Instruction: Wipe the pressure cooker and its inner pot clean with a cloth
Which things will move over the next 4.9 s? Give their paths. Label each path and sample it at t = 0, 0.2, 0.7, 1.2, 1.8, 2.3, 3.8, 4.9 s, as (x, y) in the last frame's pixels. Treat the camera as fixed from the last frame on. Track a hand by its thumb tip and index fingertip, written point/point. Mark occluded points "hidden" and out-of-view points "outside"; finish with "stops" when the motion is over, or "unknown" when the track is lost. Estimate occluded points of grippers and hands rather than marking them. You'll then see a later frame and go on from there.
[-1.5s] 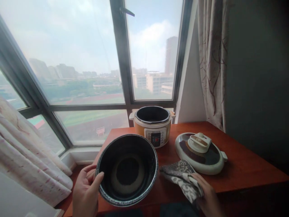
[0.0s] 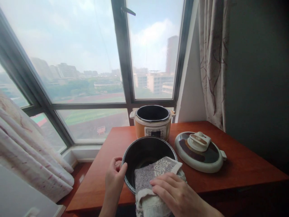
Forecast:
metal inner pot with black lining: (150, 167) (150, 167) (149, 165) (148, 169) (154, 169) (154, 170) (159, 161) (154, 162)
gray patterned cloth: (156, 184) (155, 187) (158, 187) (165, 181) (163, 190) (169, 183) (165, 177) (164, 176)
left hand: (129, 161)/(124, 161) (128, 161)/(123, 160) (136, 179)/(141, 175) (134, 177)/(139, 182) (143, 184)/(151, 184) (134, 167)/(138, 174) (146, 167)/(152, 166) (133, 154)/(136, 158)
right hand: (160, 201)/(151, 195) (156, 212)/(156, 194) (153, 209)/(153, 192) (168, 195)/(168, 184) (157, 201)/(164, 195) (171, 196)/(174, 185) (158, 186)/(161, 180) (166, 208)/(159, 180)

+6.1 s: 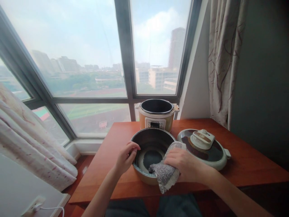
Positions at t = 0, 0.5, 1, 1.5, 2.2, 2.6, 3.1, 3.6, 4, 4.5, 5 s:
gray patterned cloth: (168, 168) (164, 174) (169, 168) (165, 176) (167, 175) (166, 181) (172, 173) (166, 172) (171, 165) (165, 171) (167, 158)
left hand: (135, 149)/(139, 151) (144, 170)/(152, 165) (137, 153)/(142, 154) (144, 169)/(150, 169) (142, 170)/(147, 171) (142, 170)/(143, 182) (135, 159)/(136, 169) (146, 173)/(148, 179) (133, 156)/(131, 165) (153, 181)/(155, 187) (135, 157)/(128, 168)
right hand: (168, 179)/(168, 169) (153, 190)/(159, 179) (170, 179)/(169, 169) (155, 189)/(160, 179) (163, 192)/(160, 176) (158, 198)/(155, 181) (175, 182)/(171, 174) (159, 187)/(160, 174) (177, 171)/(170, 164) (167, 183)/(163, 172) (174, 163)/(166, 158)

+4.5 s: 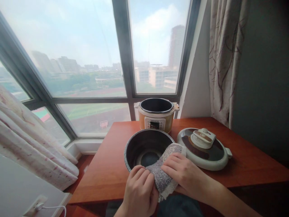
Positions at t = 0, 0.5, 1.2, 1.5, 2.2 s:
gray patterned cloth: (164, 172) (166, 158) (165, 164) (167, 174) (170, 158)
left hand: (152, 183)/(154, 189) (134, 158)/(127, 169) (139, 164)/(142, 150) (147, 185)/(166, 161) (161, 167)/(168, 163)
right hand: (166, 185)/(163, 174) (174, 164)/(166, 158) (176, 176)/(164, 167) (168, 173)/(159, 168) (187, 167)/(183, 162)

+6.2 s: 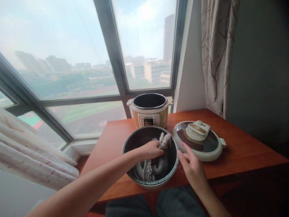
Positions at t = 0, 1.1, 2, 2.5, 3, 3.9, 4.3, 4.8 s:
metal inner pot with black lining: (150, 157) (150, 153) (156, 155) (151, 160) (151, 157) stops
gray patterned cloth: (156, 159) (161, 159) (165, 163) (159, 163) (164, 153) (163, 163) (153, 152) (158, 162)
left hand: (163, 155)/(164, 152) (152, 169)/(158, 170) (152, 169)/(157, 173) (157, 174)/(162, 171) (170, 151)/(171, 146) (151, 167)/(161, 172) (156, 149)/(157, 148) (156, 172)/(162, 176)
right hand: (178, 151)/(179, 143) (176, 135)/(178, 130) (179, 157)/(183, 145) (174, 135)/(173, 130) (177, 161)/(180, 147) (175, 138)/(175, 130) (177, 148)/(179, 136) (178, 148)/(178, 135)

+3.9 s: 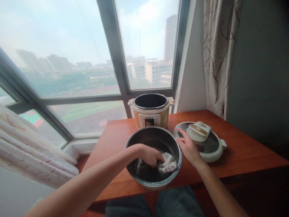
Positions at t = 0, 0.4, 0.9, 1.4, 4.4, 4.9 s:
metal inner pot with black lining: (154, 158) (153, 158) (152, 157) (153, 157) (149, 155) (143, 157)
gray patterned cloth: (163, 163) (153, 152) (158, 162) (151, 153) hidden (171, 137)
left hand: (152, 167)/(162, 172) (156, 149)/(158, 148) (157, 172)/(163, 176) (147, 152)/(150, 154) (161, 177)/(160, 178) (151, 156)/(146, 168)
right hand: (176, 138)/(176, 130) (178, 148)/(180, 137) stops

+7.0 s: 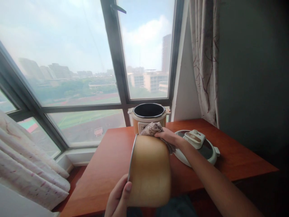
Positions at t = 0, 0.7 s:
gray patterned cloth: (156, 131) (152, 145)
left hand: (131, 183)/(134, 178) (143, 156)/(144, 152)
right hand: (155, 135)/(151, 136) (148, 168)/(142, 142)

